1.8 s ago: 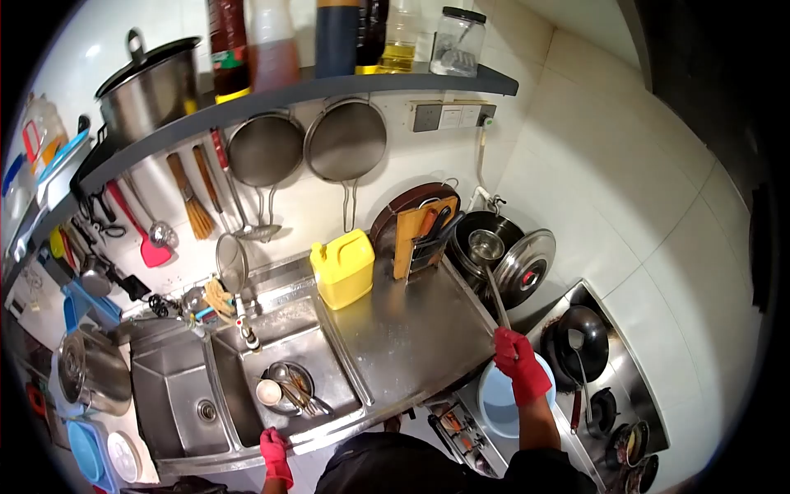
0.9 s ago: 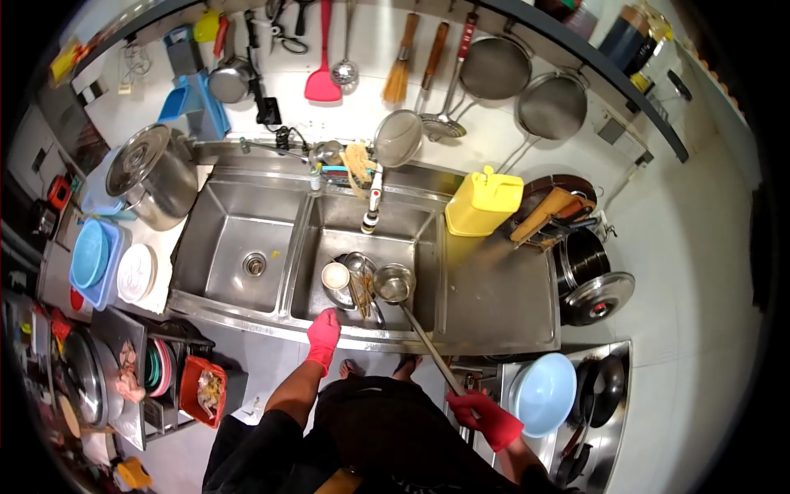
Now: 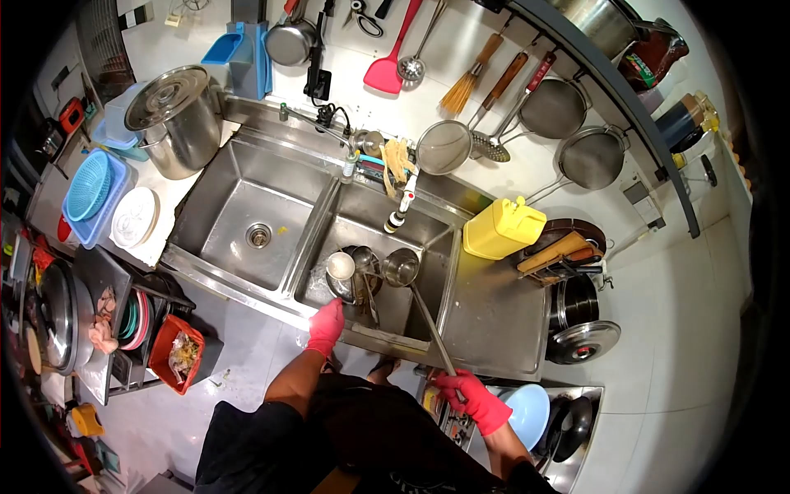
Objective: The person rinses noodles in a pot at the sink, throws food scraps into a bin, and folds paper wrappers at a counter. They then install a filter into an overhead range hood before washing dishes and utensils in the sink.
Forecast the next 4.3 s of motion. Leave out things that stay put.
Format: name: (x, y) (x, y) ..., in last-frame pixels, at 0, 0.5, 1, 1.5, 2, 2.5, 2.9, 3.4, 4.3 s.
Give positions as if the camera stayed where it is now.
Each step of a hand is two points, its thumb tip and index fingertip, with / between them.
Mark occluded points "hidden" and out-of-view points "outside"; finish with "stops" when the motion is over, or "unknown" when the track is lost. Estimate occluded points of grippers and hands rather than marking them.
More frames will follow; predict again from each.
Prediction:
long-handled steel ladle: (418, 300) (437, 292) (432, 287) (482, 322) (601, 325) (622, 305) (588, 311) (559, 320) (543, 321)
left hand: (340, 304)/(340, 300) (340, 304)/(339, 299) (340, 304)/(340, 299) (343, 306)/(343, 299) (346, 305)/(344, 297) (347, 306)/(342, 297) (358, 310)/(348, 299) (350, 313)/(342, 304) (342, 305)/(343, 302)
right hand: (442, 380)/(444, 382) (447, 376)/(448, 377) (450, 384)/(455, 382) (470, 429)/(470, 427) (560, 358)/(560, 362) (600, 310)/(598, 313) (552, 333)/(551, 337) (526, 343)/(529, 347) (477, 336)/(478, 333)

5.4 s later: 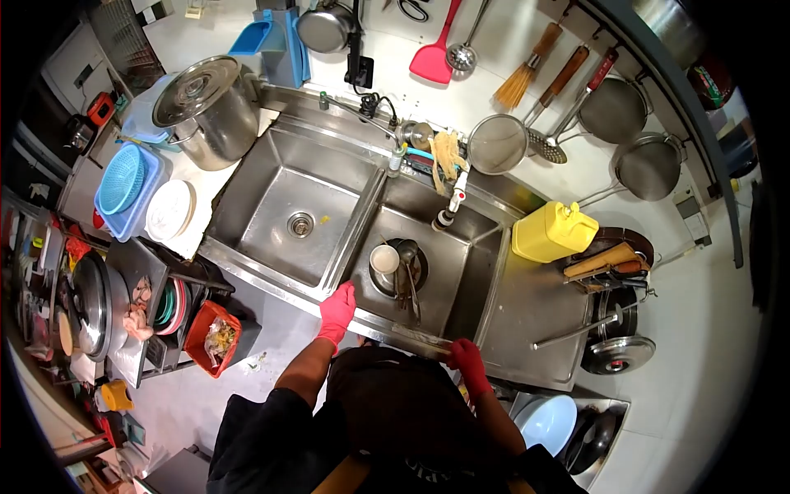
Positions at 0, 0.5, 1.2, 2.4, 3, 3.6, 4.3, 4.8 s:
small yellow food scrap: (325, 220) (325, 220) (325, 220) (325, 220) (277, 240) (211, 270) hidden hidden
left hand: (353, 288)/(351, 283) (352, 289)/(350, 284) (349, 289)/(349, 283) (314, 226)/(311, 226) (325, 214)/(322, 216) (210, 269)/(210, 271) (192, 314)/(194, 319) (370, 215)/(375, 215)
right hand: (455, 342)/(450, 347) (451, 343)/(448, 344) (453, 337)/(449, 338) (448, 318)/(448, 321) (420, 317)/(422, 320) (389, 274)/(386, 274) (408, 274)/(406, 276) (468, 269)/(463, 266)

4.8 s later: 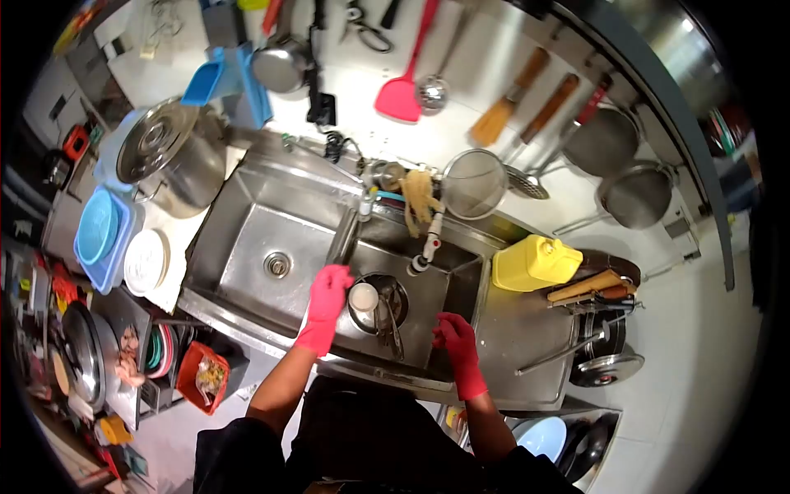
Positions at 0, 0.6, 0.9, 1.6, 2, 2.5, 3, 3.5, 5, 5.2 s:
beige loofah scrubbing cloth: (417, 196) (417, 184) (402, 191) (418, 338) (418, 339) (416, 336) (389, 360) (402, 342) (432, 343) (429, 343)
left hand: (341, 273)/(346, 272) (423, 190)/(411, 188) (398, 196)/(396, 195) (421, 341)/(417, 338) (427, 332)/(429, 334) (425, 324)/(421, 323) (395, 348)/(391, 344) (413, 334)/(410, 332) (452, 322)/(445, 318) (447, 325)/(439, 321)
right hand: (444, 323)/(439, 318) (500, 367)/(495, 361) (513, 354)/(506, 347) (429, 351)/(426, 344) (468, 368)/(468, 362) (501, 363)/(499, 359) (486, 314)/(484, 309) (501, 330)/(493, 325) (645, 308)/(644, 307) (643, 306)/(642, 307)

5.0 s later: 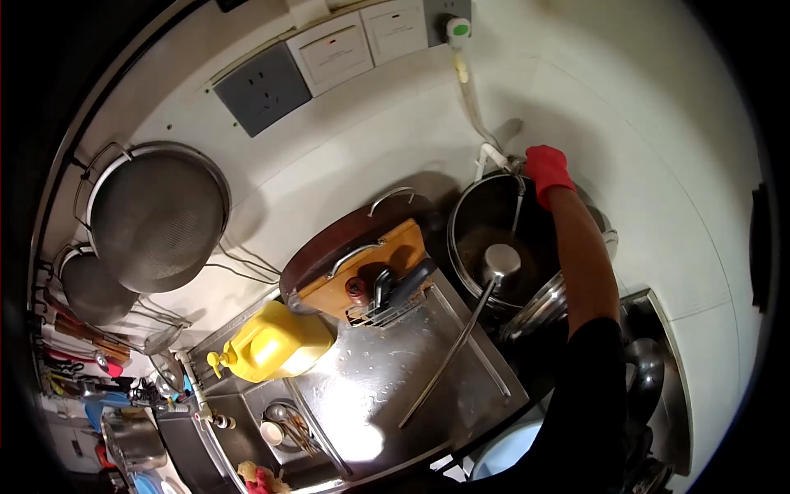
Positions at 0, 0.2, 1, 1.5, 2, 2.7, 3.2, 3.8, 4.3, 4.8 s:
beige loofah scrubbing cloth: (260, 477) (261, 476) (272, 450) (242, 419) (230, 399) (235, 397) (243, 397) (271, 455) (271, 458) (266, 434)
left hand: (261, 453)/(259, 451) (260, 457)/(259, 454) (256, 446)/(271, 437) (192, 416)/(178, 398) (202, 384)/(211, 361) (192, 386)/(204, 360) (210, 388)/(205, 369) (275, 435)/(282, 435) (274, 447)/(271, 436) (262, 436)/(267, 434)
right hand: (530, 161)/(531, 159) (524, 163)/(527, 164) (267, 453)/(264, 431) (241, 415)/(243, 405) (233, 396)/(233, 389) (236, 392)/(236, 387) (244, 393)/(245, 388) (268, 454)/(276, 449) (269, 458)/(276, 454) (264, 437)/(267, 433)

